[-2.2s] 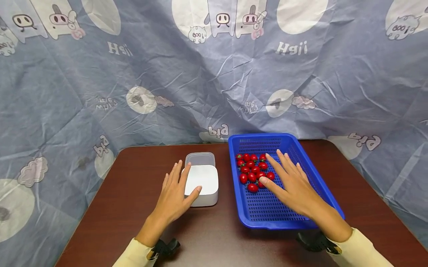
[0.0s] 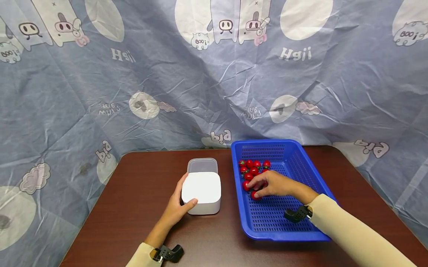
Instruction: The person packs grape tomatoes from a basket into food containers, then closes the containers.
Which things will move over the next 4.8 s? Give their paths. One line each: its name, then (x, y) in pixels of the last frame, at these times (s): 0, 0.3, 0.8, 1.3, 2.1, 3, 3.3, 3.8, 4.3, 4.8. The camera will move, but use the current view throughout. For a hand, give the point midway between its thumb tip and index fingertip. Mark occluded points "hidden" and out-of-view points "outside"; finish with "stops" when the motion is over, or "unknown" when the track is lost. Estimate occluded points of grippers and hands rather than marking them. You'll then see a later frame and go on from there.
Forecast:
red grape tomato: (255, 195) (255, 195) (255, 192) (255, 192) (253, 190) (248, 172) (238, 172) (222, 176) (215, 179) (215, 182)
right hand: (256, 193) (258, 194) (259, 193) (258, 194) (256, 191) (251, 173) (240, 173) (225, 176) (219, 181) (217, 183)

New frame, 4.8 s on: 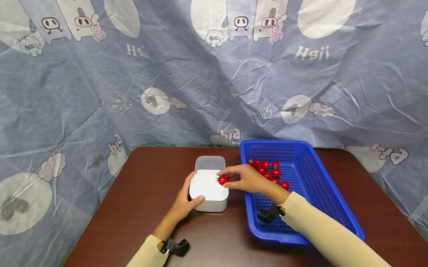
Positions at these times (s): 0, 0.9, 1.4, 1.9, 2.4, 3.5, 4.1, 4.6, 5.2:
red grape tomato: (223, 180) (221, 197) stops
right hand: (226, 181) (226, 180) (235, 175) (250, 172) (261, 173) (267, 179) (267, 184) (267, 188) (267, 188)

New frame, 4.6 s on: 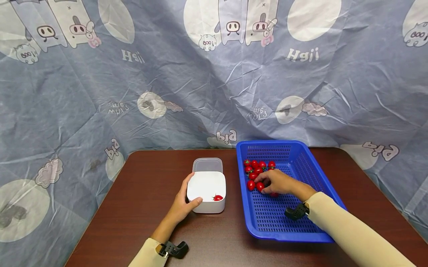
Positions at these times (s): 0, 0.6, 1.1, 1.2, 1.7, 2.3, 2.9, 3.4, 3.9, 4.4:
red grape tomato: (260, 186) (260, 185) (259, 182) (259, 181) (257, 175) (247, 166) (235, 167) (227, 170) (220, 176) (219, 178)
right hand: (263, 188) (263, 188) (263, 184) (262, 183) (260, 176) (251, 167) (238, 168) (230, 171) (224, 177) (223, 180)

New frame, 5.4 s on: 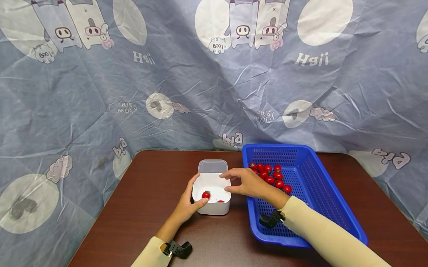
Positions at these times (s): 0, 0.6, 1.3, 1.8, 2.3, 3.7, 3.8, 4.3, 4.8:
right hand: (228, 184) (229, 179) (246, 171) (260, 163) (270, 161) (281, 174) stops

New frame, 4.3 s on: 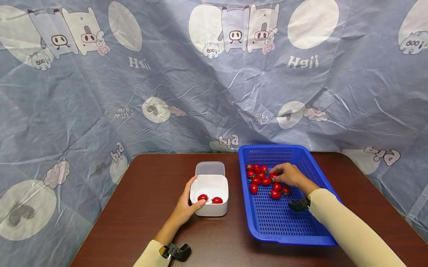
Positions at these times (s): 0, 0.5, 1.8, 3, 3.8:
red grape tomato: (274, 177) (272, 175) (254, 163) (227, 176) (223, 184)
right hand: (277, 177) (276, 175) (256, 164) (230, 177) (227, 184)

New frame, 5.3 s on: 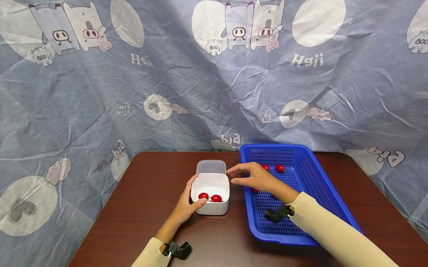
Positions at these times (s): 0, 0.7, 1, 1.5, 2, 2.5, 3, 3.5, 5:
red grape tomato: (263, 176) (263, 176) (263, 176) (263, 176) (263, 176) (263, 176) (264, 178) (263, 177) (259, 161)
right hand: (234, 178) (253, 169) (260, 167) (266, 167) (267, 171) (267, 176) (267, 178) (266, 177) (262, 162)

